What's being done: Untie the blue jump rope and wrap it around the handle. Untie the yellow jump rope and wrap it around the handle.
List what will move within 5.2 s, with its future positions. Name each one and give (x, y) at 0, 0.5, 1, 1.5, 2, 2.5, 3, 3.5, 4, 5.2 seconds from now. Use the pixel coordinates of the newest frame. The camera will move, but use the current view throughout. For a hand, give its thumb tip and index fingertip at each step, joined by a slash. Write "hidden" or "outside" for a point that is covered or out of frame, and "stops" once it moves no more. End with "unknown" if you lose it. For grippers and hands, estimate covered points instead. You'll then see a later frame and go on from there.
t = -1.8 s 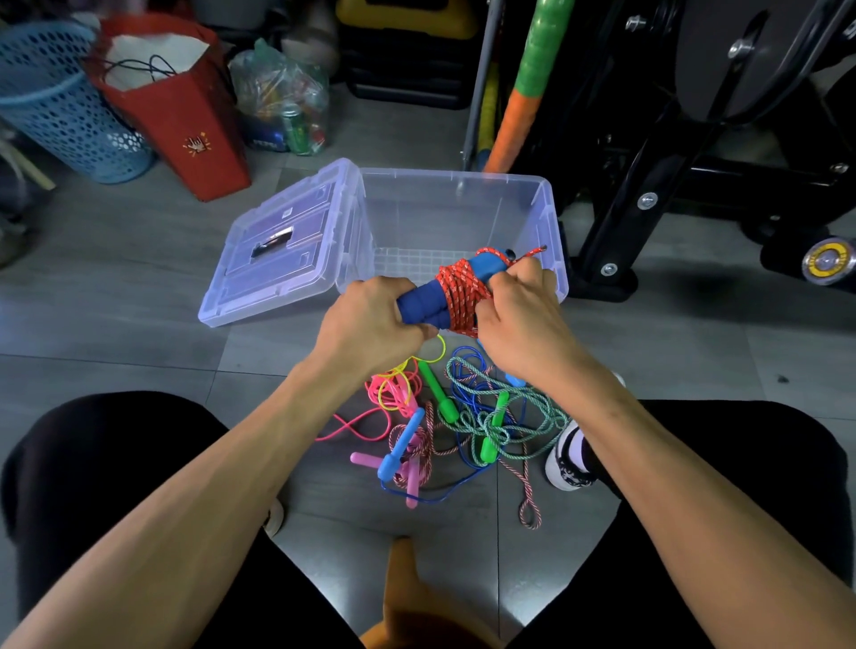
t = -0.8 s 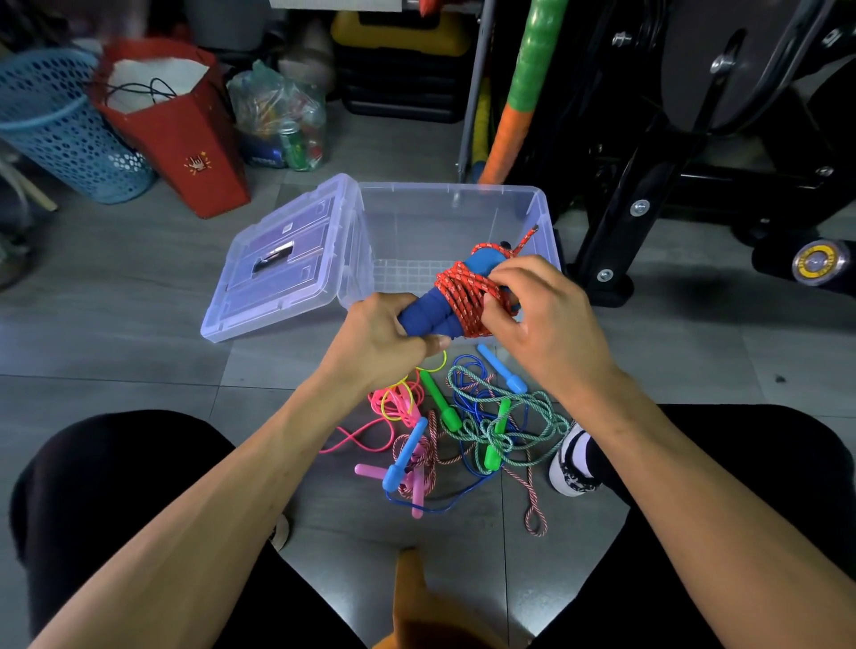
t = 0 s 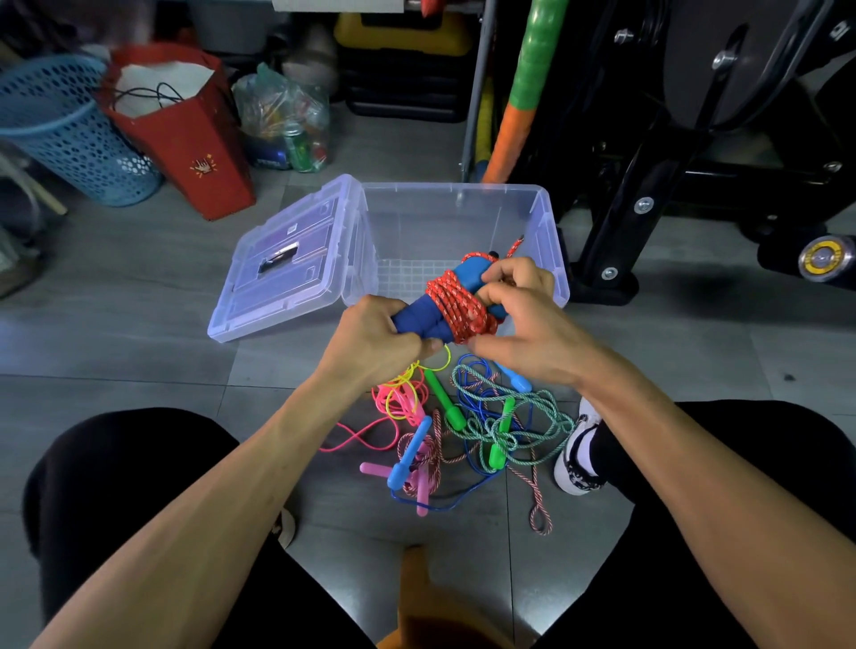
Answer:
blue-handled jump rope with red cord: (455, 302) (459, 302) (418, 295) (400, 299) (332, 378) (252, 372) stops
yellow jump rope with orange handles: (405, 379) (405, 379) (405, 379) (405, 379) (405, 379) (405, 379) (405, 379) (355, 303) (360, 326) (332, 282)
left hand: (433, 344)/(416, 345) (445, 343)/(435, 342) (420, 326)/(407, 337) (397, 326)/(382, 335) (343, 402)/(339, 409) (281, 396)/(273, 399) (305, 404)/(312, 403) (379, 375)/(375, 381) (366, 363)/(378, 336) (329, 263)/(339, 243)
right hand: (472, 335)/(479, 322) (487, 292)/(486, 275) (459, 297)/(468, 304) (429, 332)/(440, 338) (373, 362)/(368, 360) (321, 379)/(322, 386) (359, 397)/(351, 399) (449, 389)/(445, 392) (414, 394)/(409, 371) (403, 312)/(396, 328)

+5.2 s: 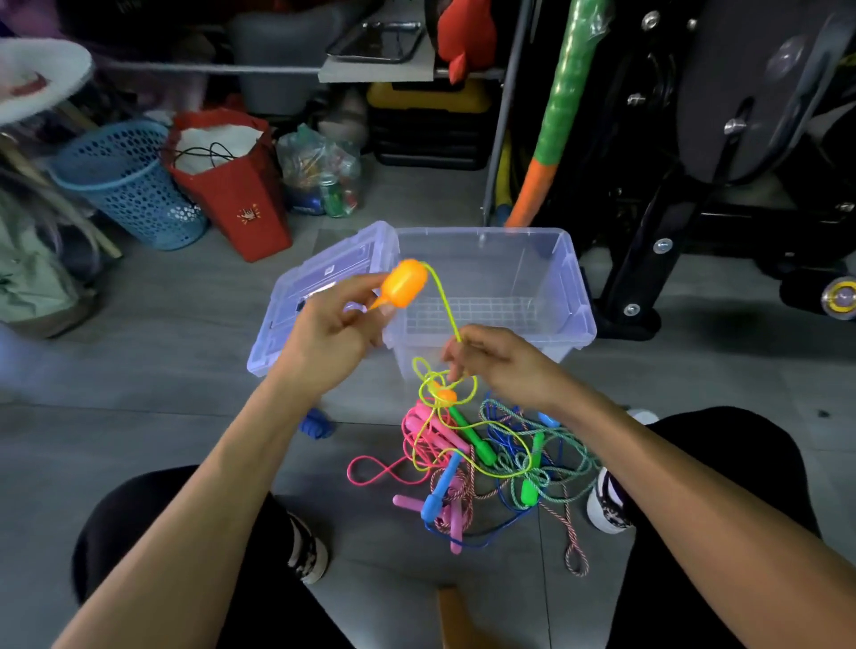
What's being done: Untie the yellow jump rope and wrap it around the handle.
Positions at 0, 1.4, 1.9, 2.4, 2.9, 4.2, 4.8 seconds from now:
yellow jump rope with orange handles: (425, 328) (413, 341) (356, 323) (384, 332) (349, 337) (356, 356) (434, 358)
left hand: (390, 306)/(400, 289) (424, 337)/(422, 348) (355, 295)/(358, 309) (409, 329)/(398, 345) (366, 326)/(364, 332) (371, 353)/(365, 361) (435, 350)/(433, 331)
right hand: (452, 349)/(444, 364) (433, 371)/(432, 389) (457, 361)/(463, 378) (444, 345)/(450, 361) (468, 344)/(482, 367) (458, 338)/(469, 374) (440, 358)/(457, 388)

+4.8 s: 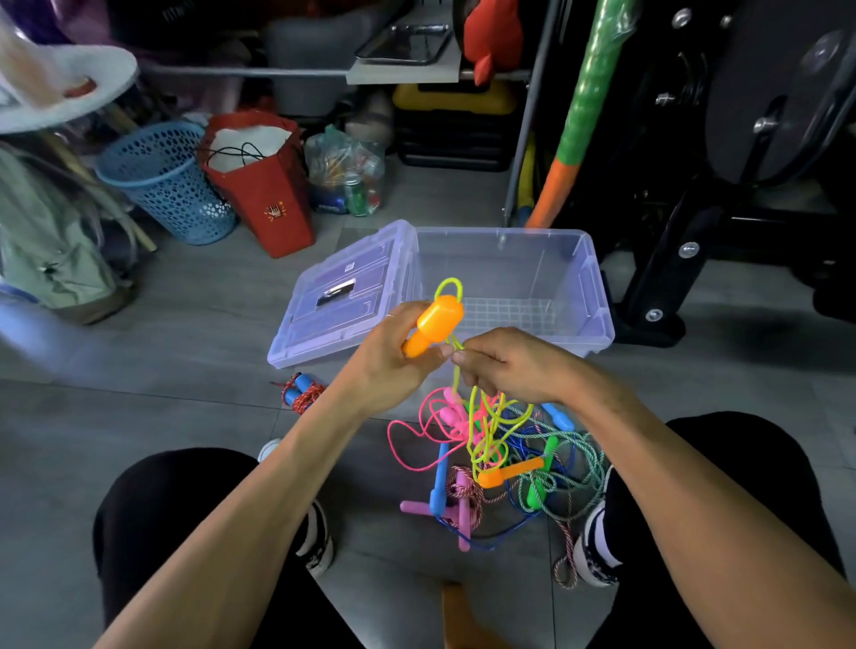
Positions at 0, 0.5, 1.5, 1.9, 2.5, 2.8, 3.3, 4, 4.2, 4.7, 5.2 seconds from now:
yellow jump rope with orange handles: (448, 355) (367, 317) (404, 357) (413, 343) (436, 360) (365, 346) (428, 356) (432, 354) (445, 366) (438, 364) (433, 360)
left hand: (446, 345)/(446, 326) (357, 275)/(357, 287) (411, 342)/(392, 355) (413, 311)/(407, 331) (446, 340)/(423, 359) (370, 313)/(366, 332) (435, 331)/(418, 353) (446, 329)/(431, 349) (461, 350)/(463, 350) (451, 354)/(445, 345) (439, 337)/(424, 346)
right hand: (451, 353)/(467, 383) (489, 349)/(497, 371) (485, 355)/(484, 375) (466, 348)/(477, 369) (453, 355)/(474, 375) (467, 361)/(492, 379) (454, 357)/(467, 373) (485, 342)/(485, 369) (483, 332)/(478, 357) (489, 341)/(485, 362) (502, 339)/(501, 358)

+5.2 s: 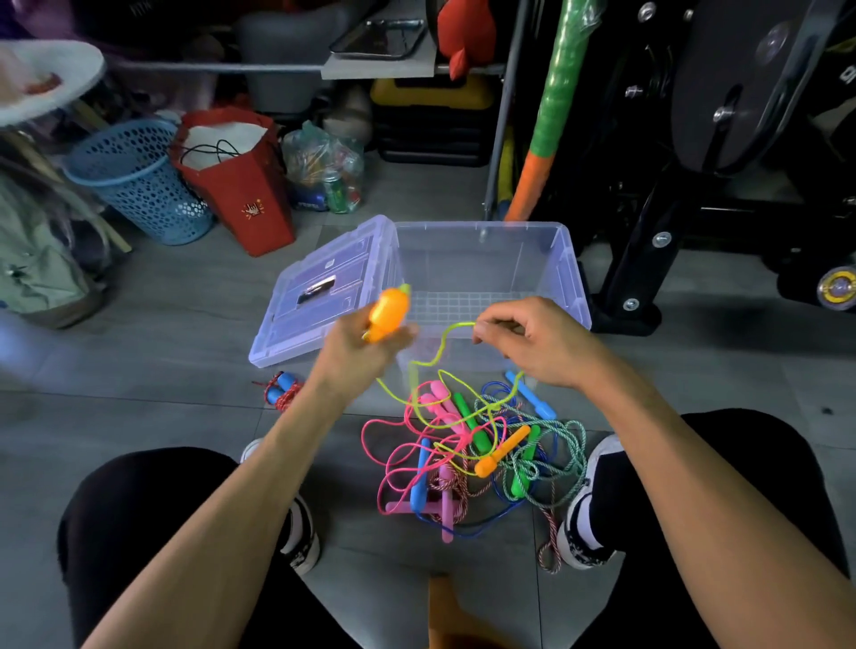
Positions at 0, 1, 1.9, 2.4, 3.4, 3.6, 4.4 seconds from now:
yellow jump rope with orange handles: (408, 351) (356, 330) (353, 336) (355, 325) (385, 339) (392, 355) (403, 347)
left hand: (413, 327)/(399, 337) (347, 289)/(347, 301) (357, 307)/(366, 301) (331, 272)/(330, 282) (369, 292)/(371, 301) (386, 304)/(383, 317) (415, 319)/(409, 327)
right hand: (475, 327)/(474, 346) (457, 341)/(467, 359) (469, 316)/(470, 340) (494, 348)/(511, 365) (474, 337)/(483, 352) (482, 346)/(480, 355) (434, 340)/(449, 354)

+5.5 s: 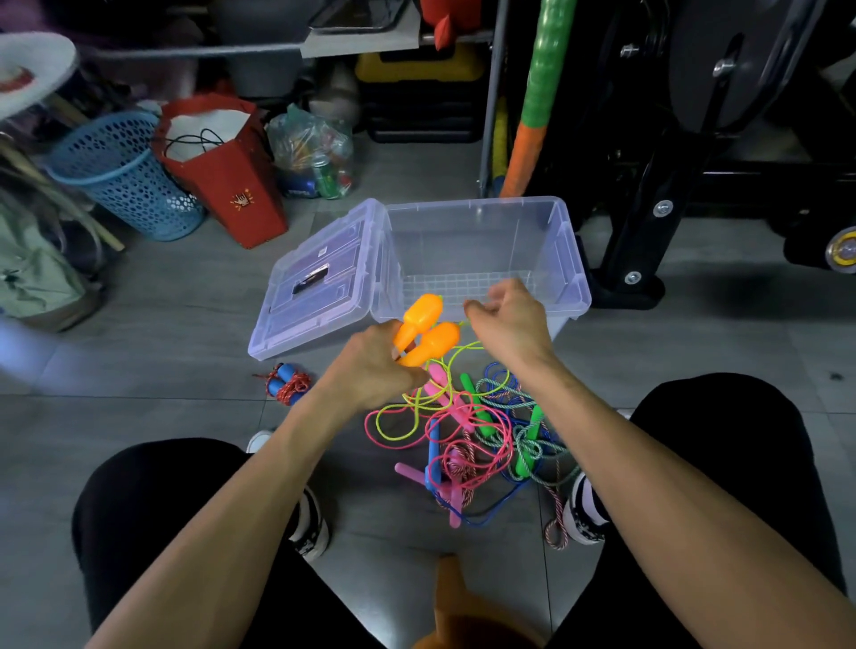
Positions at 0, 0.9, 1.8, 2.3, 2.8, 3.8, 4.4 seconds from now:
yellow jump rope with orange handles: (423, 341) (425, 331) (379, 321) (359, 315) (404, 389) (386, 322) (440, 406)
left hand: (425, 373)/(412, 356) (392, 345)/(379, 329) (391, 363)/(368, 369) (362, 339)/(355, 355) (359, 396)/(354, 392) (395, 347)/(377, 367) (396, 404)/(410, 396)
right hand: (460, 298)/(470, 299) (448, 286)/(448, 319) (449, 307)/(452, 339) (437, 383)/(430, 376) (441, 372)/(457, 377) (433, 347)/(437, 376) (458, 342)/(458, 342)

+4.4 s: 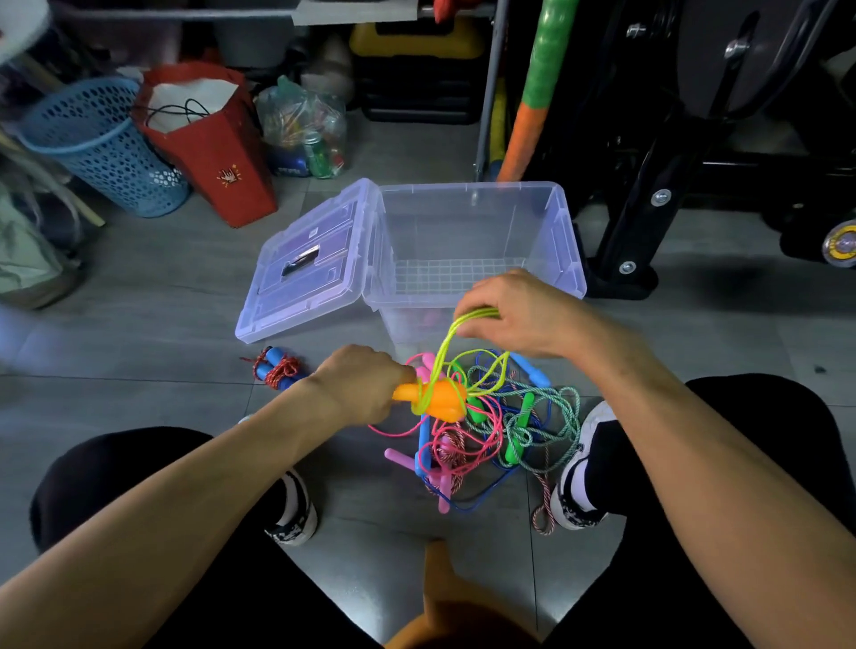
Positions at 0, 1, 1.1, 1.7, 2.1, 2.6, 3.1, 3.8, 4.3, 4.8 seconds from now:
yellow jump rope with orange handles: (433, 393) (418, 377) (434, 412) (408, 308) (383, 317) (418, 314) (401, 323) (380, 281) (440, 405) (354, 284)
left hand: (388, 390)/(402, 382) (392, 387)/(388, 374) (411, 401)/(401, 390) (402, 342)/(392, 353) (359, 333)/(355, 339) (387, 345)/(397, 338) (383, 343)/(375, 349) (371, 320)/(375, 322) (397, 402)/(416, 396) (346, 324)/(354, 328)
right hand: (453, 328)/(453, 328) (427, 367)/(436, 366) (435, 361)/(445, 356) (443, 330)/(452, 356) (428, 352)/(459, 370) (454, 316)/(464, 341) (426, 366)/(435, 369) (432, 368)/(457, 382) (457, 325)/(475, 320) (458, 356)/(482, 380)

